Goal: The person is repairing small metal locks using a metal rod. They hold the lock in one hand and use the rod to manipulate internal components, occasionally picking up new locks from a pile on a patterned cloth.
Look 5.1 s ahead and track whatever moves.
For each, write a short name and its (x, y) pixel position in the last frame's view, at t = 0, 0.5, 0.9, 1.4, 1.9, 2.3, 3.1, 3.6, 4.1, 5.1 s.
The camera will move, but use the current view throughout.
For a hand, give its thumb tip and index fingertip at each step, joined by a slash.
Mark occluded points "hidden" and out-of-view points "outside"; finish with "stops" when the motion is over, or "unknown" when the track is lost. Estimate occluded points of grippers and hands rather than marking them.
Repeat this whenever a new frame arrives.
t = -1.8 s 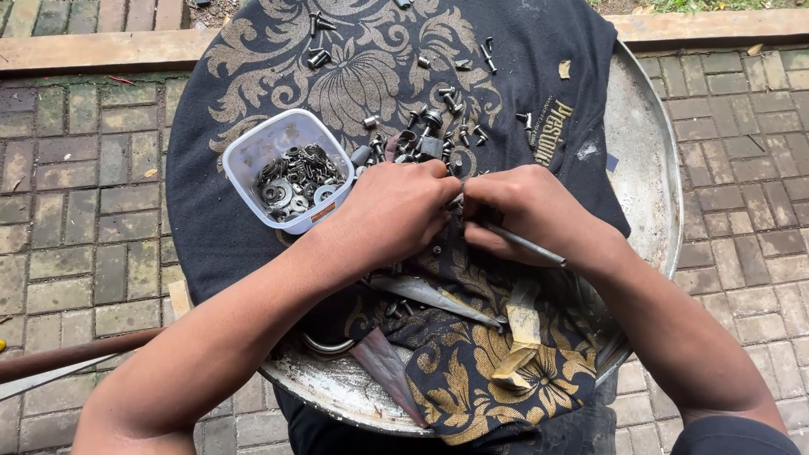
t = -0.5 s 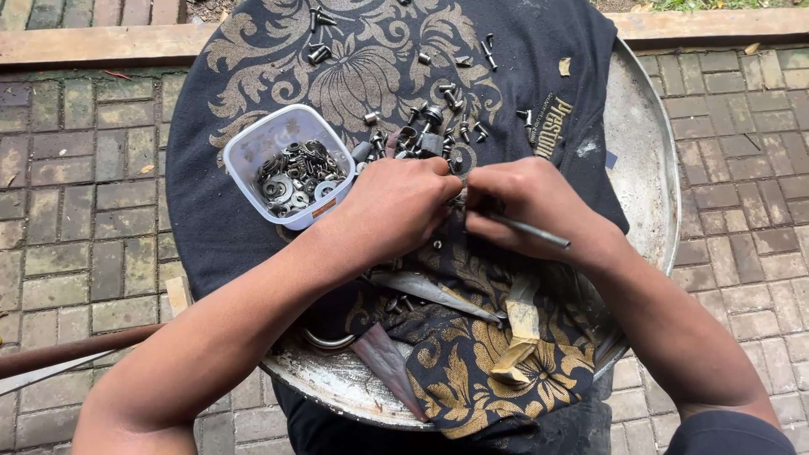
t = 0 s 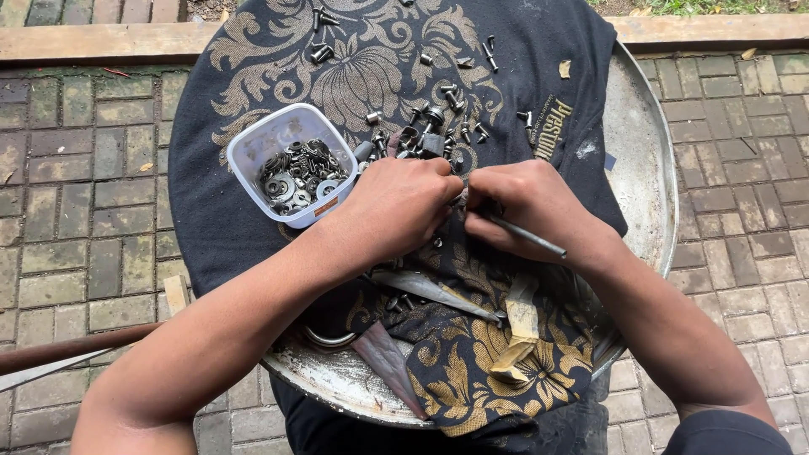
thin metal rod: (516, 230) (523, 233) (518, 228) (517, 220) (519, 210) (524, 205) (531, 197) (519, 207) (517, 216) (520, 216)
right hand: (463, 213)/(485, 213) (462, 215)/(484, 215) (458, 215)/(482, 212) (456, 207)/(477, 207) (459, 204)/(467, 203) (472, 202)/(466, 201) (497, 193)/(494, 200) (486, 204)/(489, 212) (488, 213)/(492, 225) (492, 213)/(496, 222)

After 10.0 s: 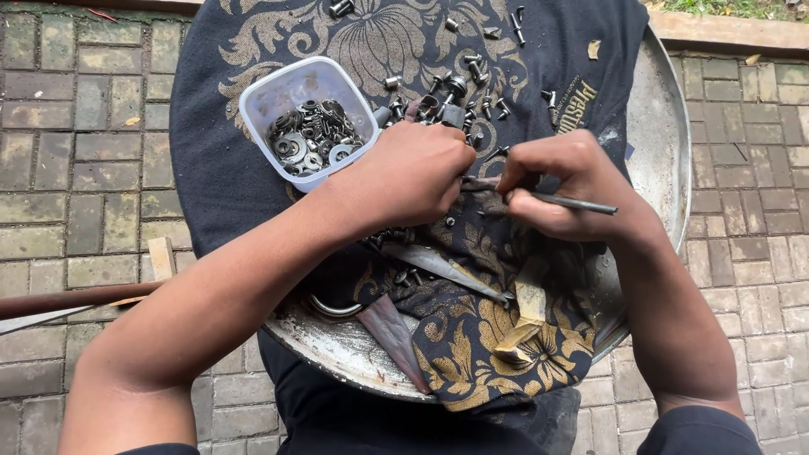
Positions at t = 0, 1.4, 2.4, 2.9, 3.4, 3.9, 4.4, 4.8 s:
thin metal rod: (546, 198) (538, 207) (546, 203) (566, 189) (590, 176) (560, 142) stops
small metal lock: (464, 181) (461, 179) (473, 178) (493, 179) (517, 182) (541, 206) stops
left hand: (452, 175)/(449, 174) (454, 180)/(452, 170) (467, 164)/(463, 154) (504, 172)/(497, 173) (517, 183)/(519, 178) (534, 206)/(541, 202) (535, 208)/(541, 205) (529, 218)/(535, 211)
right hand: (506, 195)/(506, 202) (501, 196)/(508, 207) (497, 204)/(493, 190) (583, 202)/(612, 166) (615, 203)/(625, 191) (566, 218)/(578, 215) (547, 209)/(554, 200) (558, 209)/(560, 198)

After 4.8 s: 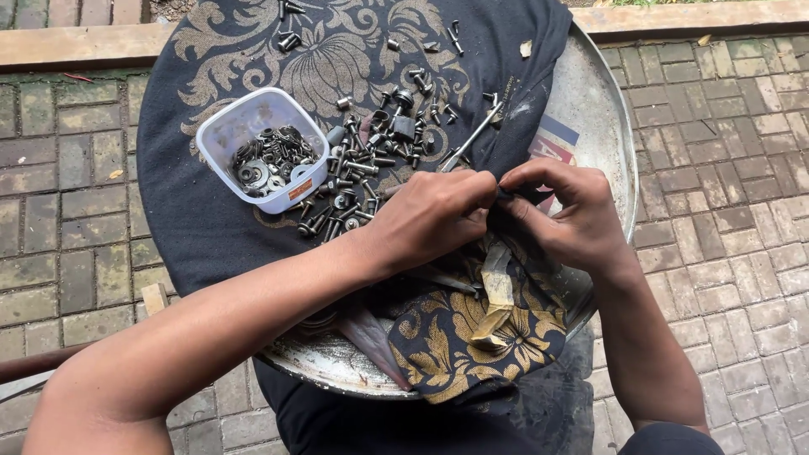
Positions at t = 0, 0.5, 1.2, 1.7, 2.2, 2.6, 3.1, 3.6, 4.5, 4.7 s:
thin metal rod: (471, 139) (471, 139) (471, 139) (430, 176) hidden hidden hidden (484, 166) (467, 181) (463, 206)
left hand: (480, 210)/(484, 203) (488, 194)/(477, 182) (415, 90)/(410, 90) (354, 159)/(355, 164) (353, 161)/(345, 171) (337, 155)/(342, 161) (352, 156)/(339, 166) (348, 156)/(357, 154) (398, 172)/(404, 183) (400, 174)/(403, 181)
right hand: (507, 199)/(505, 188) (499, 202)/(510, 178) (498, 170)/(517, 163) (444, 175)/(446, 169) (448, 145)/(445, 131) (449, 147)/(453, 143) (432, 154)/(432, 145) (453, 168)/(442, 161) (432, 188)/(441, 188) (426, 212)/(443, 210)

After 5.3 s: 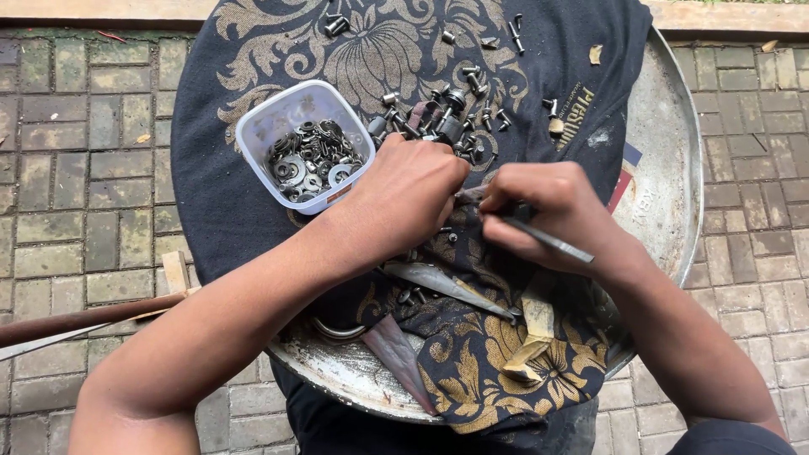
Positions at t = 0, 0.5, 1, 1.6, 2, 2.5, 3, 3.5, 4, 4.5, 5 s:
thin metal rod: (532, 231) (525, 247) (527, 243) (524, 243) (531, 219) (534, 212) (528, 225) (522, 242) (525, 241) (522, 242) (517, 251)
right hand: (475, 216)/(496, 219) (465, 234)/(489, 234) (469, 227)/(493, 226) (469, 221)/(492, 222) (481, 216)/(487, 212) (484, 202)/(497, 204) (477, 205)/(497, 211) (470, 218)/(491, 225) (472, 216)/(496, 225) (469, 215)/(492, 222) (470, 227)/(492, 233)

